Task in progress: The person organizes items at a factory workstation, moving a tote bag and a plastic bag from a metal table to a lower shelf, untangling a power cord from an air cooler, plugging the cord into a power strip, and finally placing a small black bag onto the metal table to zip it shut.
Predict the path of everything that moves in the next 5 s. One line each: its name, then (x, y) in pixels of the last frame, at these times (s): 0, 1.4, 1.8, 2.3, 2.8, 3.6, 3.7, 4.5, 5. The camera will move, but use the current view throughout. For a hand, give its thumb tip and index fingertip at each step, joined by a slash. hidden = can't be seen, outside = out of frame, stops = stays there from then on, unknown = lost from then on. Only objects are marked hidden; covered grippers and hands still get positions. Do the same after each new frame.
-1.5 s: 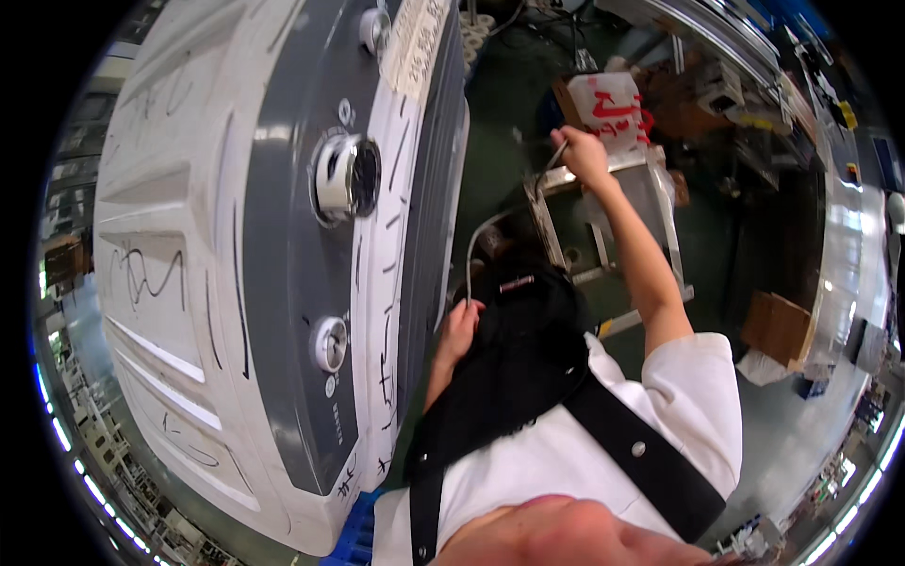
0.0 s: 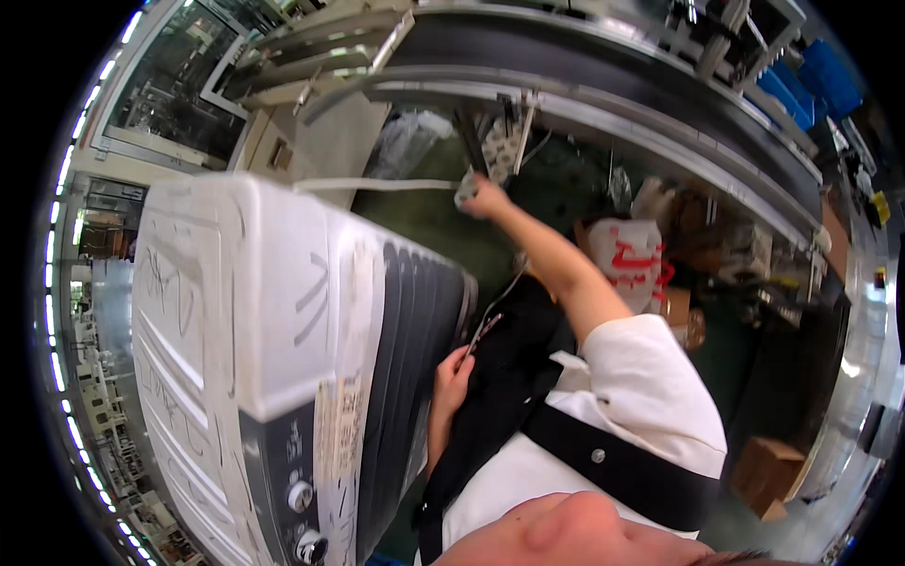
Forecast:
white power cord with plug: (396, 184) (476, 203) (498, 185) (506, 169) (542, 217) (407, 305) stops
white power strip with grey cable: (495, 300) (486, 345) (479, 346) (487, 339) (488, 314) (506, 290) (507, 288) (508, 291) (507, 247)
left hand: (471, 355)/(473, 347) (513, 351)/(514, 343) (523, 342)/(525, 336) (515, 353)/(522, 347) (506, 341)/(514, 332) (545, 319)/(546, 316) (545, 319)/(547, 315) (563, 294)/(563, 292) (538, 246)/(545, 244)
right hand: (462, 206)/(475, 175) (525, 217)/(525, 207) (537, 201)/(536, 193) (534, 202)/(533, 196) (570, 199)/(573, 206) (608, 158)/(602, 161) (609, 158)/(604, 161) (612, 137)/(605, 140) (582, 226)/(574, 220)

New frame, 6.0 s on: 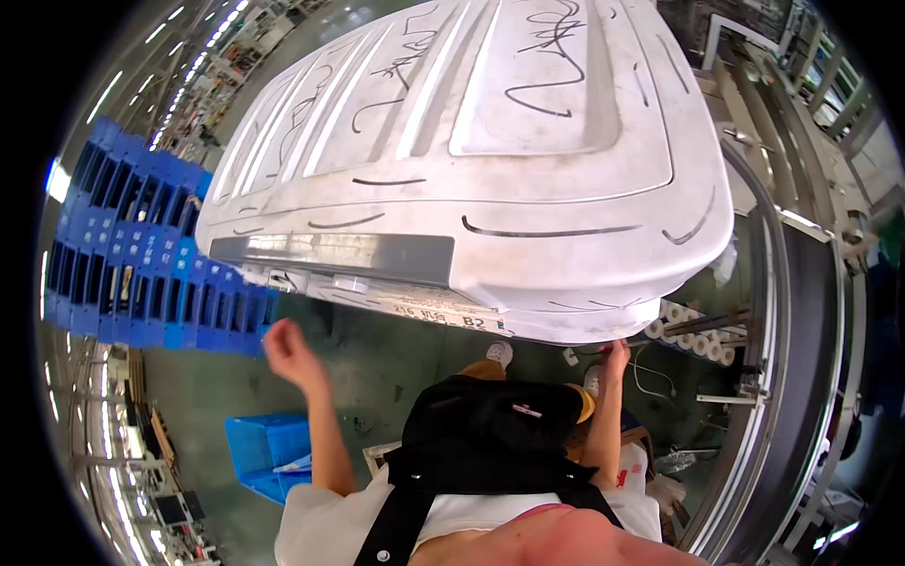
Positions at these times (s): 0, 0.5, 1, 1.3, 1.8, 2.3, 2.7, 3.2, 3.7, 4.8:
white and grey air cooler: (474, 177) (474, 177) (501, 165) (470, 168) (411, 183) (394, 211) (407, 233) (470, 248) stops
white power strip with grey cable: (570, 357) (591, 366) (611, 375) (601, 380) (588, 387) (590, 385) (587, 354) (578, 340) (581, 335) (569, 311)
left hand: (304, 327)/(301, 322) (682, 314)/(693, 285) (631, 272)/(627, 241) (592, 244)/(587, 217) (525, 190)/(519, 169) (430, 162)/(424, 149) (448, 212)/(452, 203) (532, 309)/(538, 306) (546, 310)/(547, 303) (564, 301)/(563, 295)
right hand: (611, 332)/(609, 326) (619, 348)/(620, 346) (624, 364)/(624, 364) (627, 375)/(627, 373) (619, 406)/(620, 402) (607, 410)/(606, 409) (608, 387)/(606, 385) (590, 369)/(602, 368) (577, 343)/(581, 344) (575, 320)/(567, 319)

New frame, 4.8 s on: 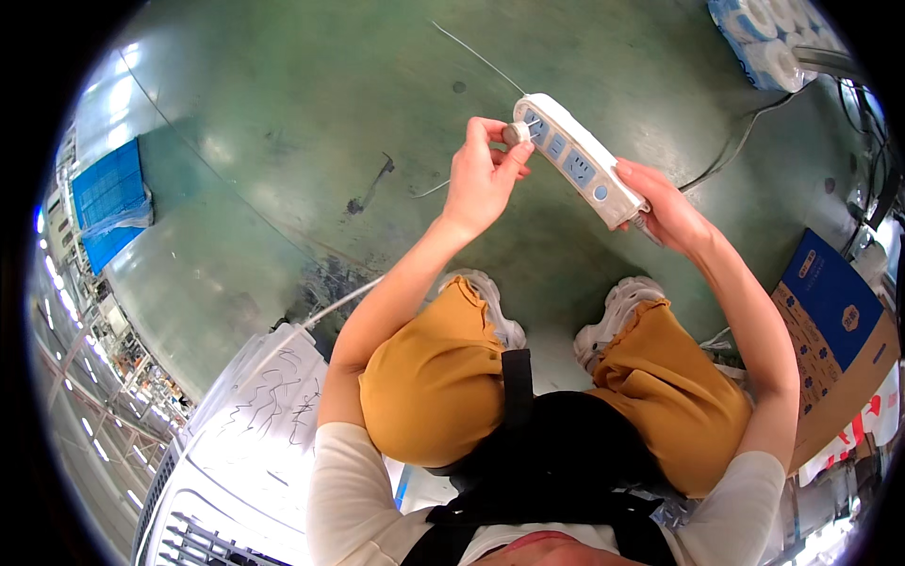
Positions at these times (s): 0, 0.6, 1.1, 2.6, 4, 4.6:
white and grey air cooler: (240, 453) (240, 453) (240, 453) outside outside outside
white power cord with plug: (346, 299) (322, 331) (300, 315) (236, 459) stops
white power strip with grey cable: (578, 161) (574, 167) (539, 195) (517, 210) stops
left hand: (528, 144)/(506, 132) (530, 152)/(489, 118) (476, 100)/(494, 109) outside outside outside
right hand: (619, 165)/(589, 173) (610, 185)/(587, 173) (583, 201)/(555, 200) unknown

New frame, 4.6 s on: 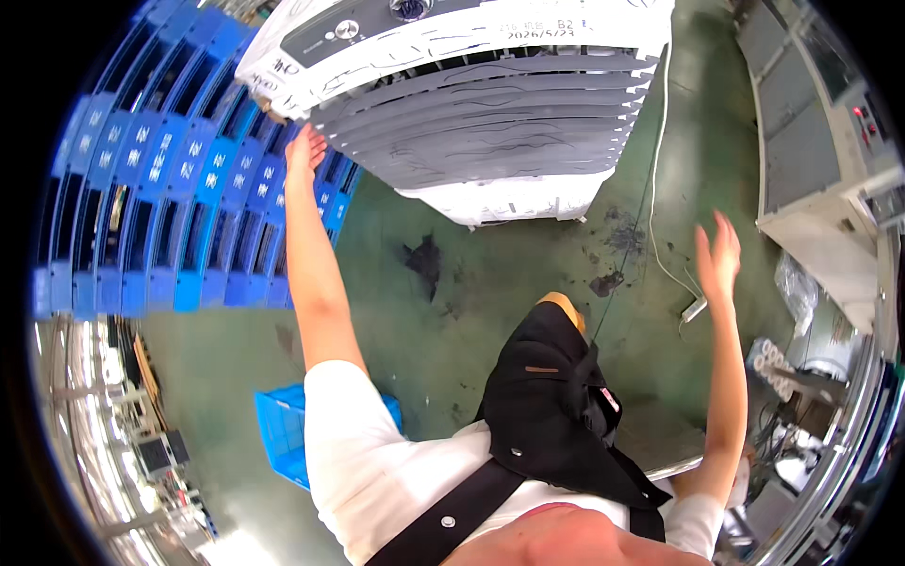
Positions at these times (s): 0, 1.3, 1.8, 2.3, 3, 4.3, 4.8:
metal frame stool: (662, 441) (662, 441) (662, 441) (662, 441) (662, 441) (640, 516) (637, 494)
left hand: (308, 123)/(317, 131) (366, 139)/(374, 154) (338, 172)/(343, 184) (365, 174)/(367, 182) (407, 9)/(436, 2) (699, 388)/(694, 379) (706, 418)/(699, 408)
right hand: (701, 233)/(718, 215) (572, 386)/(571, 382) (441, 47)/(476, 13) (440, 37)/(493, 25) (424, 483)/(421, 486) (628, 451)/(618, 456) (601, 455)/(588, 459)

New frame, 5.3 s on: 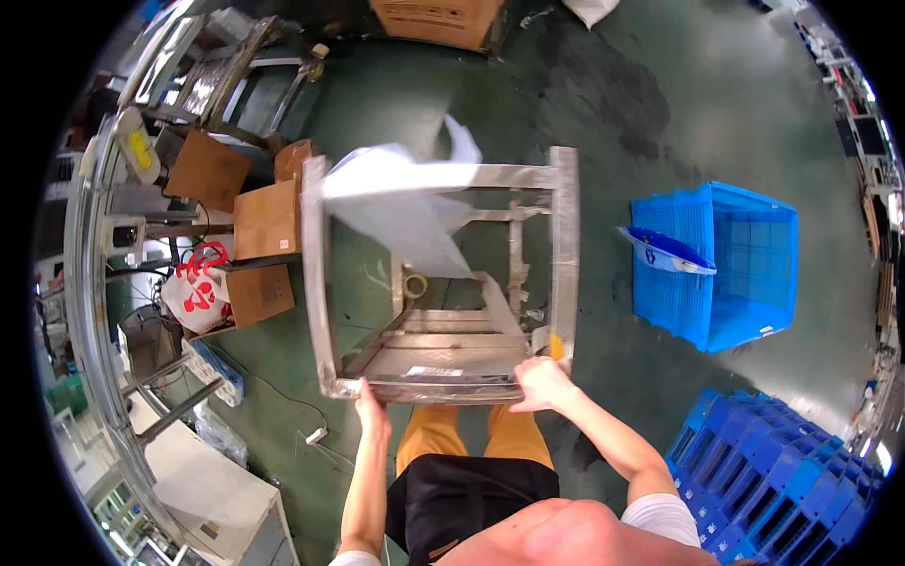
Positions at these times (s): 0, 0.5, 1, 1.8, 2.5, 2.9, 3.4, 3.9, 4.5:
metal frame stool: (441, 276) (624, 148) (665, 52) outside outside outside outside outside outside
left hand: (362, 378)/(374, 381) (516, 188)/(505, 207) (603, 74)/(575, 85) (662, 6)/(651, 13) outside outside outside outside outside
right hand: (515, 407)/(527, 380) (651, 274)/(665, 248) (694, 155)/(707, 137) (737, 65)/(742, 55) (749, 34)/(750, 24) (750, 14)/(749, 5) outside outside outside

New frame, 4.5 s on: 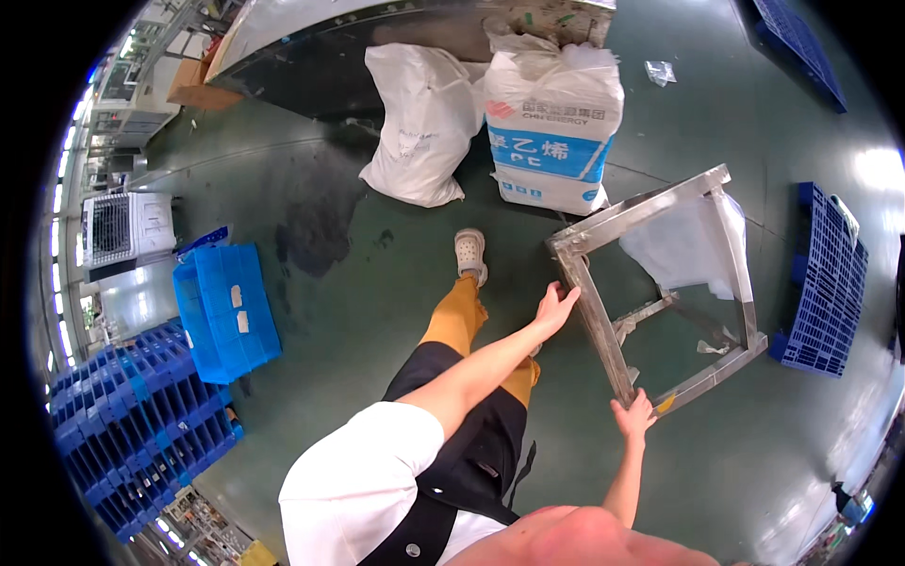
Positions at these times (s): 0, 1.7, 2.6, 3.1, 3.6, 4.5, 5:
metal frame stool: (660, 290) (637, 166) hidden hidden hidden hidden hidden
left hand: (580, 290)/(558, 282) (407, 264)/(407, 269) outside outside stops
right hand: (618, 402)/(647, 385) (520, 106)/(533, 76) (557, 136)/(577, 121) (569, 130)/(577, 135) (571, 131)/(581, 136) (520, 109)/(546, 92) (528, 107)/(557, 90)

